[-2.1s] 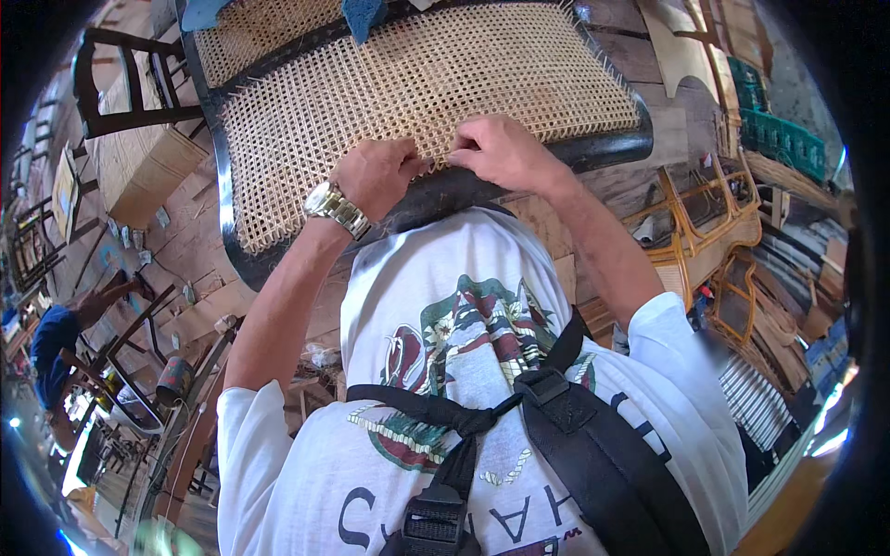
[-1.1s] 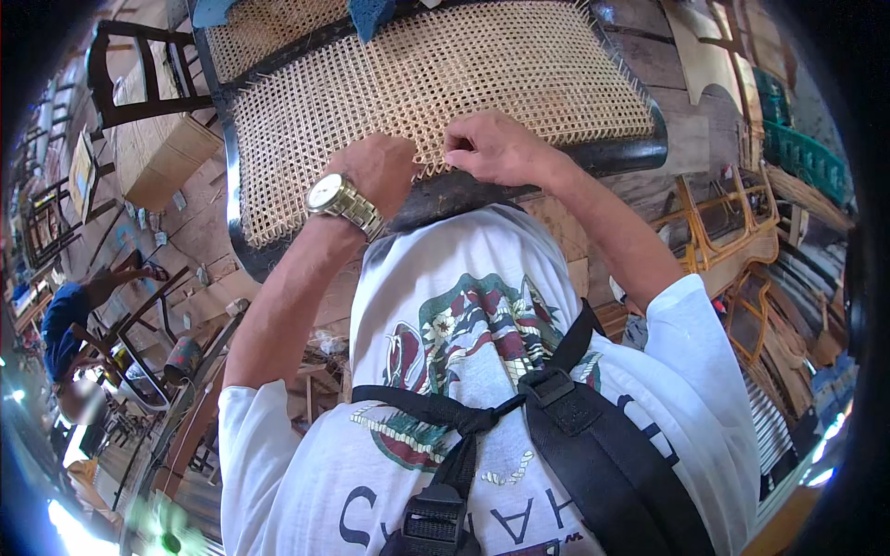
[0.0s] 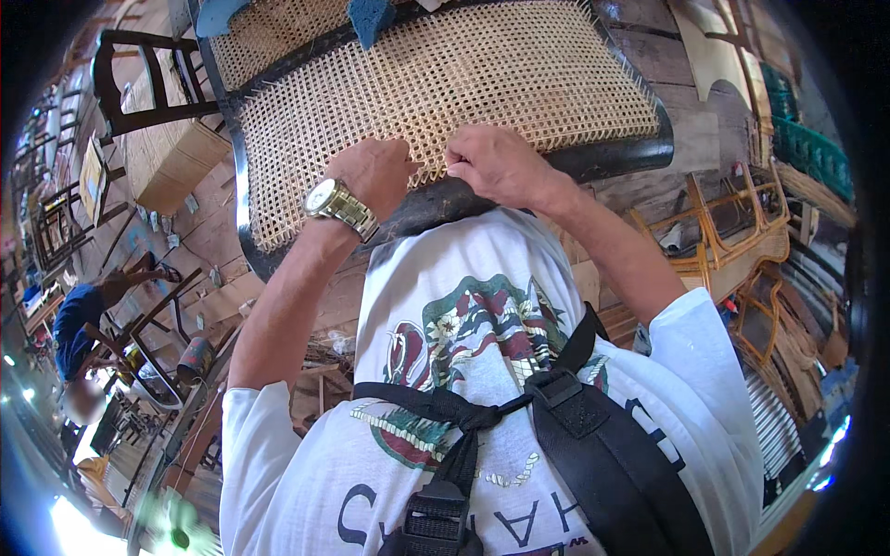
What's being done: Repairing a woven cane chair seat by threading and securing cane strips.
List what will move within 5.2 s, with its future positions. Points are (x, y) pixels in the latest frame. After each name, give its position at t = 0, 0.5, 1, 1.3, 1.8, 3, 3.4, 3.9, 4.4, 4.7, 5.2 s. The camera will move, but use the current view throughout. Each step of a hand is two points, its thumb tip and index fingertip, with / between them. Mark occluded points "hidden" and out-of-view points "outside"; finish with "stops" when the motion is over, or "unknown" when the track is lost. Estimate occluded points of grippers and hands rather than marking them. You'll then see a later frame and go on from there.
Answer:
small metal knife: hidden (416, 170) (426, 175) (395, 154) (343, 53) hidden hidden (385, 128) hidden hidden hidden
long thin cane strip: hidden hidden (442, 169) (465, 179) (376, 87) (435, 151) (450, 162) (469, 177) (470, 180) (442, 156) (451, 169)
left hand: (417, 167)/(395, 170) (429, 185)/(413, 163) (432, 181)/(420, 173) (379, 154)/(372, 157) (361, 73)/(339, 77) (418, 149)/(402, 161) (313, 115)/(286, 123) (377, 127)/(372, 135) (400, 151)/(399, 149) (411, 156)/(402, 164) (317, 113)/(290, 117)
right hand: (453, 169)/(461, 160) (446, 171)/(451, 164) (452, 175)/(458, 167) (490, 186)/(496, 184) (412, 116)/(391, 106) (446, 159)/(459, 156) (445, 153)/(452, 149) (439, 135)/(450, 132) (444, 139)/(464, 138) (444, 149)/(456, 146) (441, 156)/(446, 149)

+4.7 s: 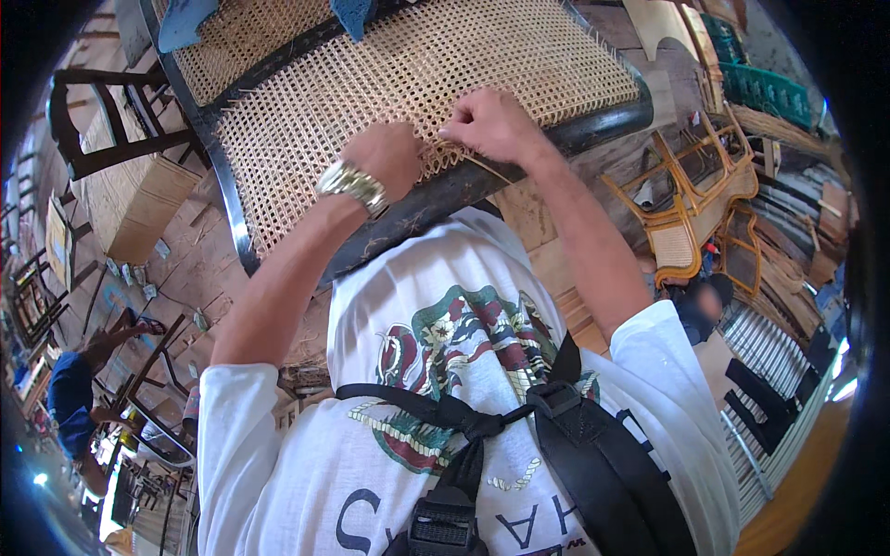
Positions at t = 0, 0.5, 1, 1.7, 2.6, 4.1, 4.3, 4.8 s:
small metal knife: hidden hidden (355, 130) hidden hidden (210, 105) (201, 122) (202, 135)
long thin cane strip: (442, 143) (459, 154) (479, 167) (484, 171) (428, 138) (251, 93) (253, 122) (253, 127)
left hand: (411, 148)/(401, 158) (304, 117)/(272, 126) (349, 131)/(342, 142) (394, 141)/(384, 145) (409, 141)/(382, 155) (237, 99)/(243, 107) (240, 111)/(240, 121) (230, 120)/(230, 126)
right hand: (445, 136)/(455, 132) (442, 143)/(444, 137) (409, 108)/(413, 112) (434, 126)/(445, 123) (430, 143)/(436, 138) (274, 117)/(285, 113) (341, 134)/(351, 133) (380, 140)/(389, 140)

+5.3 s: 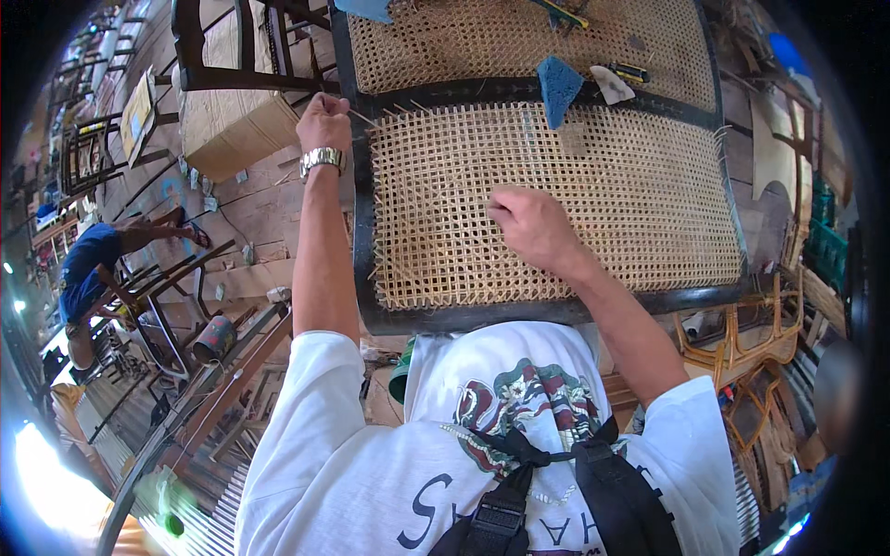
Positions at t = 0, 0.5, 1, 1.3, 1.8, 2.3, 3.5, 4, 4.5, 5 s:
small metal knife: hidden hidden hidden (527, 220) (524, 194) (528, 237) hidden hidden (527, 230) hidden
long thin cane strip: (360, 115) (605, 305) (612, 315) (561, 236) (563, 270) (565, 254) (573, 291) (575, 311) (551, 243) (597, 296)
left hand: (347, 102)/(338, 107) (371, 84)/(372, 89) (580, 343)/(586, 337) (530, 241)/(520, 233) (532, 212)/(504, 199) (521, 232)/(504, 228) (527, 234)/(511, 231) (527, 208)/(497, 196) (522, 225)/(503, 222) (521, 226)/(512, 221)
right hand: (496, 209)/(498, 211) (648, 195)/(645, 198) (605, 220)/(603, 215) (591, 236)/(590, 233) (558, 226)/(568, 227) (572, 242)/(583, 242) (564, 237)/(574, 237) (572, 221)/(576, 223) (560, 229)/(561, 223) (574, 232)/(574, 228)

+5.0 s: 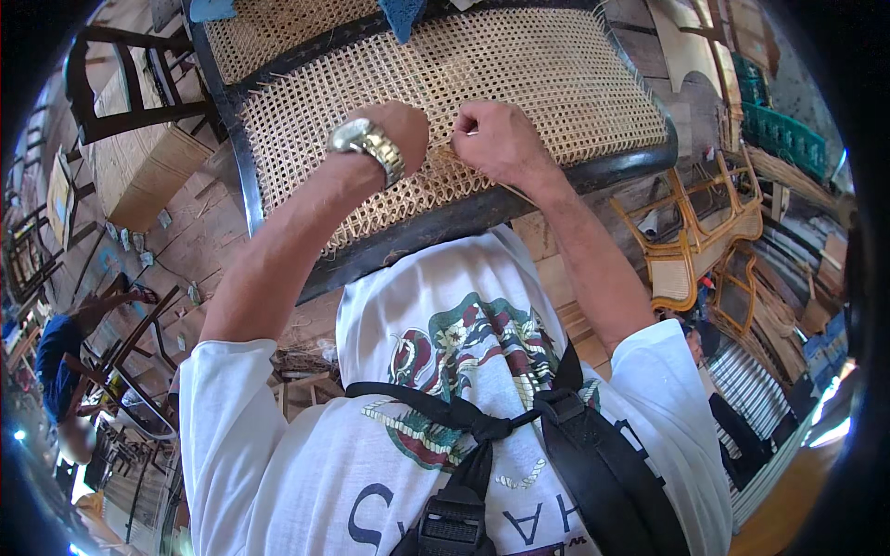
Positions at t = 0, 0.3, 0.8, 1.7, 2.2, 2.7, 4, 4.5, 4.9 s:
small metal knife: hidden hidden hidden hidden (347, 93) hidden hidden hidden (377, 142)
long thin cane strip: (512, 190) (454, 152) (512, 189) (466, 163) (461, 161) (457, 159) (436, 137) (196, 82) (436, 145)
left hand: (406, 146)/(398, 146) (411, 148)/(399, 155) (410, 150)/(402, 155) (331, 113)/(278, 144) (345, 105)/(340, 115) (375, 130)/(342, 143) (418, 133)/(391, 160) (203, 99)/(189, 109) (372, 138)/(357, 145)
right hand: (462, 133)/(463, 131) (460, 136)/(463, 137) (457, 141)/(457, 140) (440, 136)/(456, 122) (448, 151)/(448, 142) (435, 122)/(446, 126) (435, 142)/(441, 140) (410, 150)/(406, 134) (416, 113)/(419, 120)

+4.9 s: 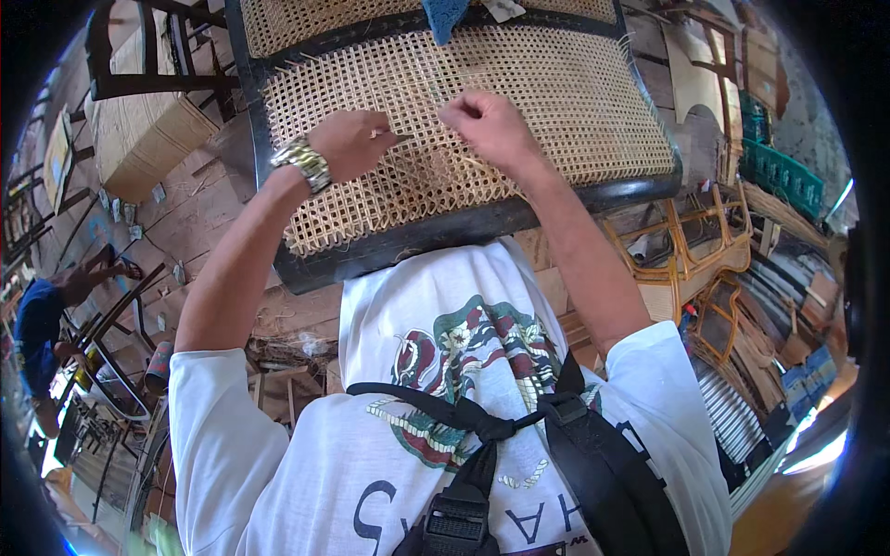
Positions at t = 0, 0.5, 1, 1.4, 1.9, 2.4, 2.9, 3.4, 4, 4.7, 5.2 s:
small metal knife: (399, 139) (407, 142) (415, 145) (415, 143) (413, 133) (412, 122) (410, 113) (410, 120) (411, 129) (286, 88) (207, 75)
long thin cane strip: (459, 150) (446, 146) (435, 141) (476, 166) (528, 202) (501, 165) (487, 167) (464, 157) (436, 135) (471, 171) (243, 91)
left hand: (396, 135)/(377, 140) (412, 137)/(391, 136) (408, 140)/(393, 146) (418, 140)/(387, 149) (258, 63)/(234, 77) (404, 129)/(387, 119) (417, 131)/(388, 125) (375, 86)/(357, 69) (437, 147)/(429, 147) (341, 122)/(327, 120) (218, 85)/(221, 67)
right hand: (443, 117)/(444, 124) (457, 135)/(466, 138) (456, 135)/(456, 140) (437, 143)/(441, 146) (532, 174)/(530, 177) (506, 141)/(511, 143) (509, 154)/(521, 172) (459, 165)/(486, 155) (465, 165)/(478, 155) (471, 176)/(475, 167) (493, 127)/(504, 102)

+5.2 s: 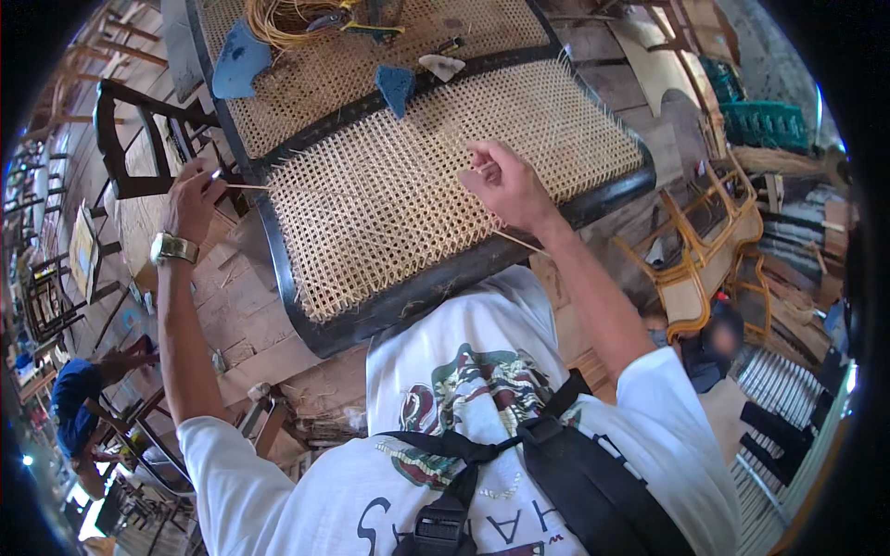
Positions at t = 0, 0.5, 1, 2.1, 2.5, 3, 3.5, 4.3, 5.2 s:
small metal knife: (214, 175) (367, 248) (372, 198) (326, 160) (270, 227) (255, 210) (227, 178) (311, 187) hidden
long thin cane strip: (246, 186) (262, 191) (262, 191) (349, 184) (331, 154) (349, 166) (326, 164) (313, 168) (554, 62)
whitish wax lump: (441, 65) (441, 65) (441, 65) (384, 212) (387, 199) (384, 203) (380, 207) (439, 115) (418, 84)
left hand: (225, 183)/(224, 168) (310, 214)/(351, 190) (364, 195)/(361, 184) (304, 163)/(289, 159) (313, 210)/(285, 222) (337, 178)/(336, 184) (292, 133)/(290, 128) (339, 169)/(340, 171) (461, 242)/(458, 232)
right hand: (460, 179)/(466, 153) (388, 197)/(373, 180) (450, 163)/(447, 155) (393, 208)/(379, 202) (366, 185)/(384, 192) outside (382, 202)/(378, 203) (427, 125)/(432, 103) (552, 68)/(544, 67)

